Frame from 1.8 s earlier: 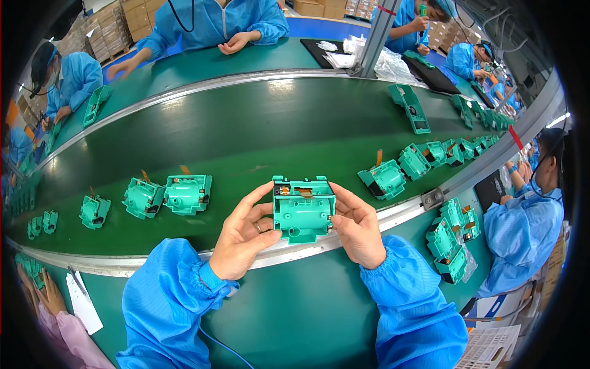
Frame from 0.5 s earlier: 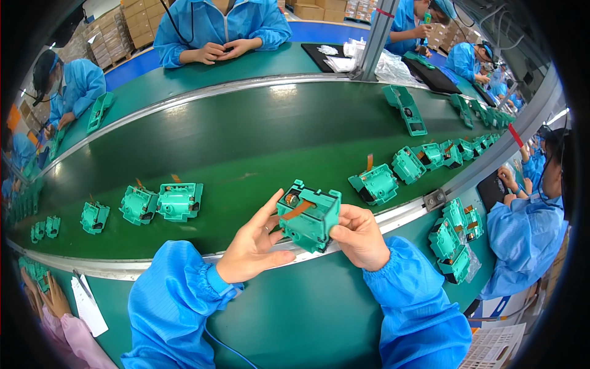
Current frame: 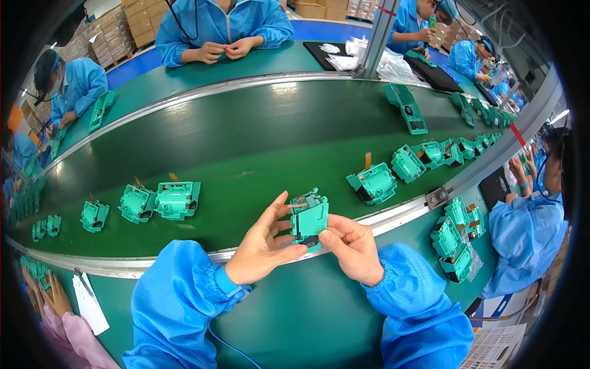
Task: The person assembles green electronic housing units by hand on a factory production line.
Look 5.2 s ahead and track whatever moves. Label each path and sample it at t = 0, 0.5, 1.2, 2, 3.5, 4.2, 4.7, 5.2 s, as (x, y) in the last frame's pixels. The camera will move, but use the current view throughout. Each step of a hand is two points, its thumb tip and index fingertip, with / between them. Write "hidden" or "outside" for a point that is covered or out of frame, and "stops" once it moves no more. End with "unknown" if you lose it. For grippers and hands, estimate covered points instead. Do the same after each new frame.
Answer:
green housing unit with ribbon cable: (309, 220) (271, 216) (225, 186) (162, 199) stops
green housing unit with ribbon cable: (372, 184) (372, 184) (354, 186) (310, 217) (307, 217) (310, 217) (288, 221) (276, 224)
left hand: (305, 251)/(285, 194) (233, 211)/(279, 203) (235, 199)/(212, 166) (291, 245)/(283, 188) (285, 244)/(281, 188) (283, 251)/(281, 200) (277, 229)/(277, 194) (230, 208)/(280, 204)
right hand: (322, 237)/(312, 216) (339, 223)/(344, 202) (346, 207)/(365, 158) (314, 241)/(327, 198) (338, 218)/(322, 195) (339, 233)/(322, 198) (310, 253)/(321, 207) (302, 270)/(320, 210)

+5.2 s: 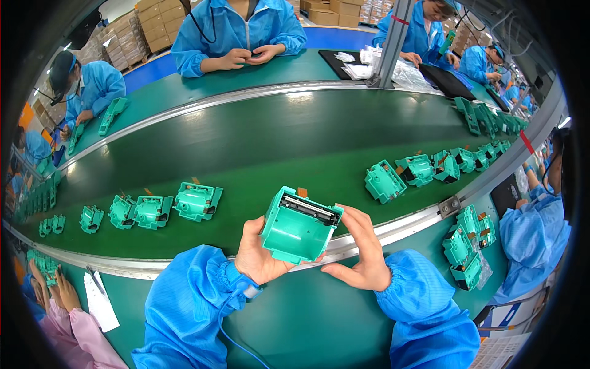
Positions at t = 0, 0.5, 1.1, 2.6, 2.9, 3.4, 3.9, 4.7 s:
green housing unit with ribbon cable: (300, 226) (265, 194) (206, 204) stops
green housing unit with ribbon cable: (384, 181) (384, 179) (360, 201) (334, 218) (336, 217) (305, 217) (309, 213) (256, 202)
green housing unit with ribbon cable: (416, 170) (416, 170) (416, 170) (416, 170) (416, 170) (416, 170) (416, 170) (372, 184)
left hand: (255, 211)/(301, 208) (270, 208)/(254, 175) (307, 235)/(298, 194) (304, 245)/(304, 199) (310, 253)/(306, 198) (267, 211)/(304, 206) (293, 219)/(295, 192) (306, 228)/(299, 194)
right hand: (322, 269)/(340, 213) (382, 183)/(403, 162) (357, 226)/(372, 177) (357, 231)/(344, 199) (358, 235)/(347, 207) (342, 244)/(351, 206) (366, 211)/(377, 185) (367, 205)/(389, 170)

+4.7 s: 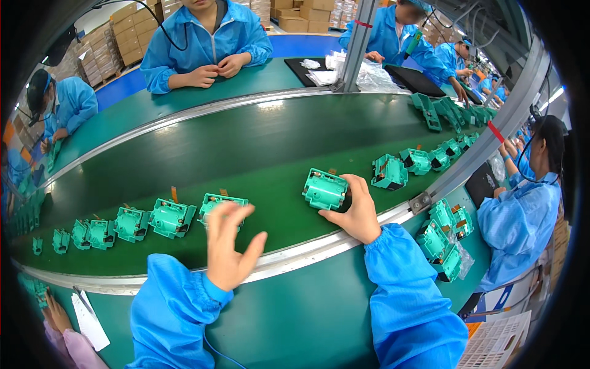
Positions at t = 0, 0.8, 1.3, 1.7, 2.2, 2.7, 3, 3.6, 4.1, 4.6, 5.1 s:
green housing unit with ribbon cable: (325, 190) (288, 229) (288, 225) (292, 225) (291, 225) (294, 230) (298, 232) (292, 232) (291, 234) (273, 233) (233, 210)
green housing unit with ribbon cable: (389, 172) (389, 172) (389, 172) (389, 172) (389, 172) (389, 172) (389, 172) (389, 172) (389, 172) (389, 172) (350, 185)
left hand: (260, 237)/(248, 206) (258, 249)/(255, 206) (262, 247)/(255, 202) (268, 251)/(259, 208) (265, 251)/(258, 207) (263, 251)/(262, 209) (269, 256)/(265, 212) (297, 264)/(267, 208) (293, 262)/(268, 210) (223, 225)/(263, 216) (244, 225)/(223, 193)
right hand: (324, 211)/(345, 175) (291, 253)/(297, 211) (307, 237)/(307, 195) (309, 235)/(307, 198) (310, 233)/(306, 195) (310, 240)/(299, 199) (318, 243)/(305, 199) (299, 247)/(301, 207) (304, 240)/(304, 207) (323, 220)/(331, 200) (358, 180)/(370, 167)

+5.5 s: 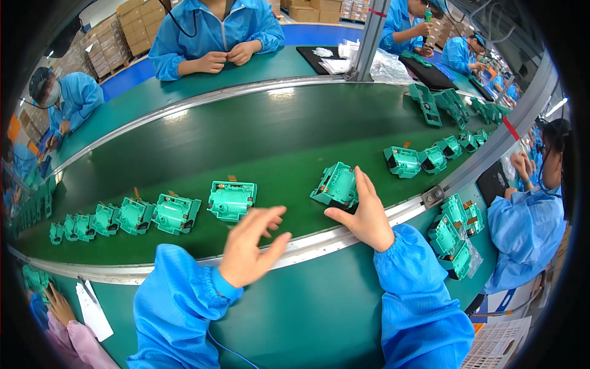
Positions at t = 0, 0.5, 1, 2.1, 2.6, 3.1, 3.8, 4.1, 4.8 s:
green housing unit with ribbon cable: (336, 186) (301, 200) (296, 213) (314, 248) (306, 280) (319, 246) (317, 217) (299, 220) (251, 203)
green housing unit with ribbon cable: (403, 161) (403, 161) (403, 161) (403, 161) (403, 161) (403, 161) (403, 161) (403, 161) (361, 166)
left hand: (285, 239)/(280, 206) (288, 237)/(277, 200) (270, 236)/(268, 196) (294, 278)/(284, 231) (282, 334)/(263, 281) (293, 291)/(280, 230) (294, 240)/(290, 206) (291, 239)/(270, 192) (259, 215)/(224, 185)
right hand: (328, 213)/(360, 168) (311, 228)/(317, 173) (309, 235)/(313, 194) (332, 279)/(342, 243) (355, 337)/(352, 271) (366, 260)/(340, 237) (339, 205)/(321, 197) (312, 238)/(311, 211) (368, 168)/(381, 149)

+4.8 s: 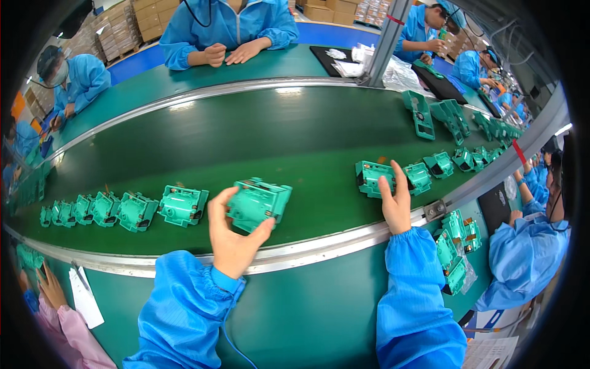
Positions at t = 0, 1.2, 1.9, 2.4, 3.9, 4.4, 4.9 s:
green housing unit with ribbon cable: (258, 205) (245, 196) stops
green housing unit with ribbon cable: (374, 179) (324, 217) (332, 218) (344, 216) (340, 196) (339, 194) (332, 194)
green housing unit with ribbon cable: (417, 178) (417, 178) (417, 178) (417, 178) (393, 179) (372, 191) (357, 215)
left hand: (270, 221)/(237, 188) (306, 241)/(298, 195) (323, 236)/(315, 194) (356, 234)/(335, 192) (359, 208)/(346, 175) (356, 213)/(349, 181) (373, 228)/(362, 189)
right hand: (380, 181)/(393, 163) (340, 238)/(358, 187) (368, 216)/(358, 190) (378, 216)/(373, 198) (417, 181)/(434, 161) (404, 206)/(420, 170) (386, 230)/(409, 189)

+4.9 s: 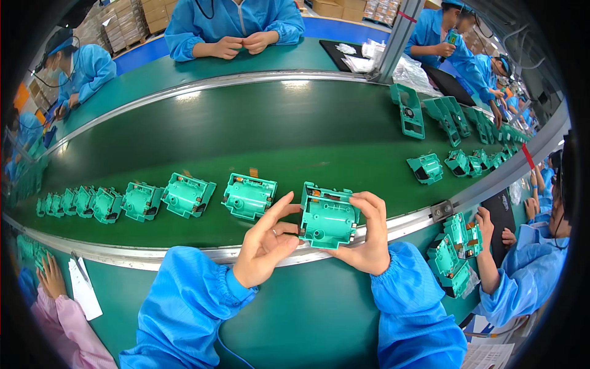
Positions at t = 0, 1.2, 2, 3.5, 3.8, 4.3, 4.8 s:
green housing unit with ribbon cable: (328, 217) (363, 357) (219, 342) (152, 276) (227, 256) (283, 230) (257, 234)
left hand: (296, 240)/(288, 193) (332, 359)/(359, 320) (186, 359)/(171, 316) (131, 310)/(110, 263) (196, 288)/(181, 254) (274, 273)/(257, 208) (199, 230)/(257, 225)
right hand: (324, 243)/(351, 198) outside outside/(212, 337) (158, 293)/(148, 251) (244, 276)/(226, 237) (304, 259)/(302, 222) (297, 269)/(302, 236)

